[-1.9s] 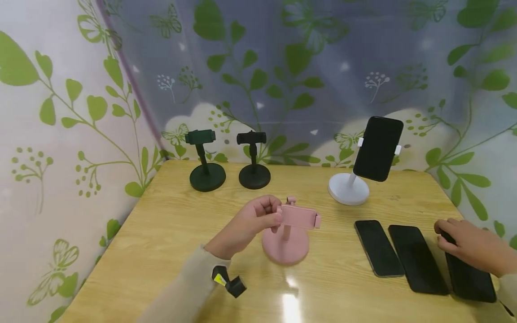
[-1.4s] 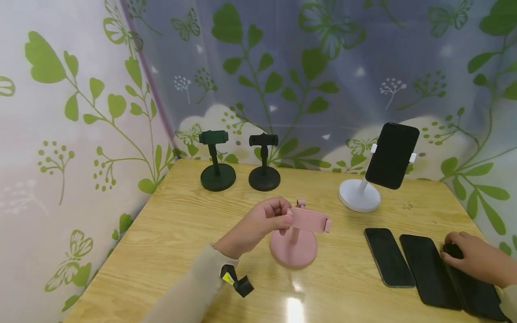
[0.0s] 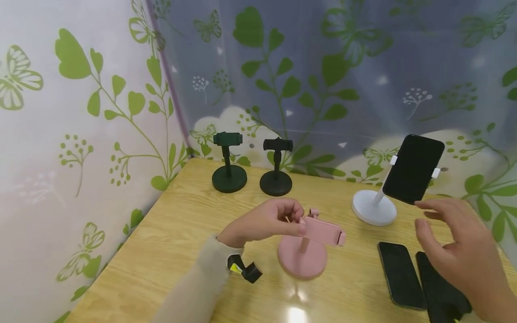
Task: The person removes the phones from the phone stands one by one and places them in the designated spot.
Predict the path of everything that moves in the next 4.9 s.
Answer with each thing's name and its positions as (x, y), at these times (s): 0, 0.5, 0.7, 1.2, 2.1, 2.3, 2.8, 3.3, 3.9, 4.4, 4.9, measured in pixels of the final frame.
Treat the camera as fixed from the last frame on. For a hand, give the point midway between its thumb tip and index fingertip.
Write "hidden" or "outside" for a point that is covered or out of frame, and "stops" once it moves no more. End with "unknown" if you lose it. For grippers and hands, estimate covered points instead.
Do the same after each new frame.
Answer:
pink phone stand: (305, 245) (306, 242) (308, 241) (309, 241) (315, 238) (316, 230) (327, 194) (329, 176) (326, 170) stops
left hand: (299, 224) (299, 224) (298, 223) (298, 224) (304, 219) (309, 203) (323, 171) (324, 158) (308, 173) (303, 189) (299, 188)
right hand: (411, 207) (375, 214) (368, 215) (370, 212) (384, 207) (393, 204) (429, 188) (429, 185) (430, 179) (421, 174) (420, 173)

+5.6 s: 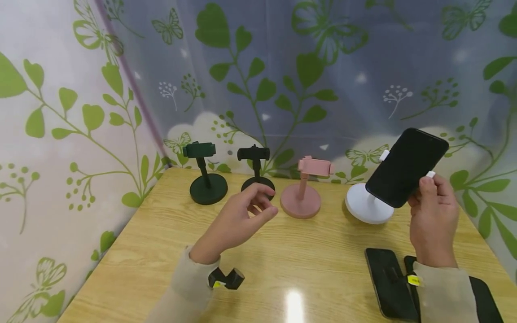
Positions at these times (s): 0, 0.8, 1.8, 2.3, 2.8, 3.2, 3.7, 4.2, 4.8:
white phone stand: (372, 199) (375, 211) (326, 256) (287, 269) (266, 264) (267, 261) (267, 263) (266, 264) (267, 268)
black smartphone: (407, 168) (415, 172) (345, 212) (310, 233) (295, 243) (297, 243) (294, 243) (295, 245) (290, 251)
left hand: (275, 201) (274, 201) (272, 200) (270, 201) (268, 203) (268, 210) (269, 219) (272, 227) (280, 229)
right hand: (412, 173) (424, 180) (363, 209) (331, 226) (316, 238) (317, 235) (318, 233) (321, 208) (272, 199)

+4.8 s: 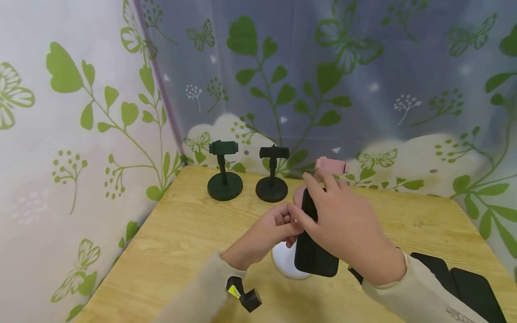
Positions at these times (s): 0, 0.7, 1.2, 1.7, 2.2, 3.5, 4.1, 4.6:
white phone stand: (286, 257) (292, 262) (292, 262) (292, 261) (291, 261) (296, 251) (298, 247) (301, 247)
black smartphone: (317, 233) (326, 237) (325, 237) (326, 236) (323, 236) (341, 243) (459, 264) outside
left hand: (301, 220) (311, 227) (310, 229) (311, 229) (307, 227) (302, 227) (305, 225) (306, 226)
right hand: (296, 191) (303, 205) (303, 206) (302, 207) (301, 207) (327, 199) (466, 230) (513, 253)

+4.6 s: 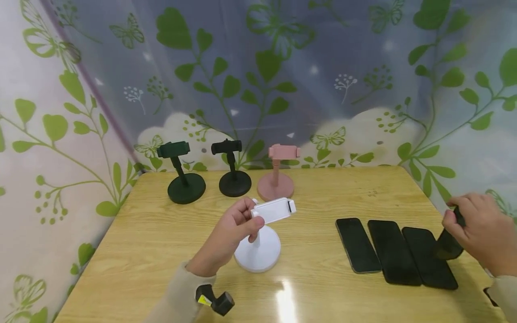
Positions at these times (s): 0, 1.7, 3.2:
white phone stand: (259, 235) (259, 234) (289, 214)
black smartphone: (452, 236) hidden (445, 247)
left hand: (262, 214) (263, 213) (248, 204)

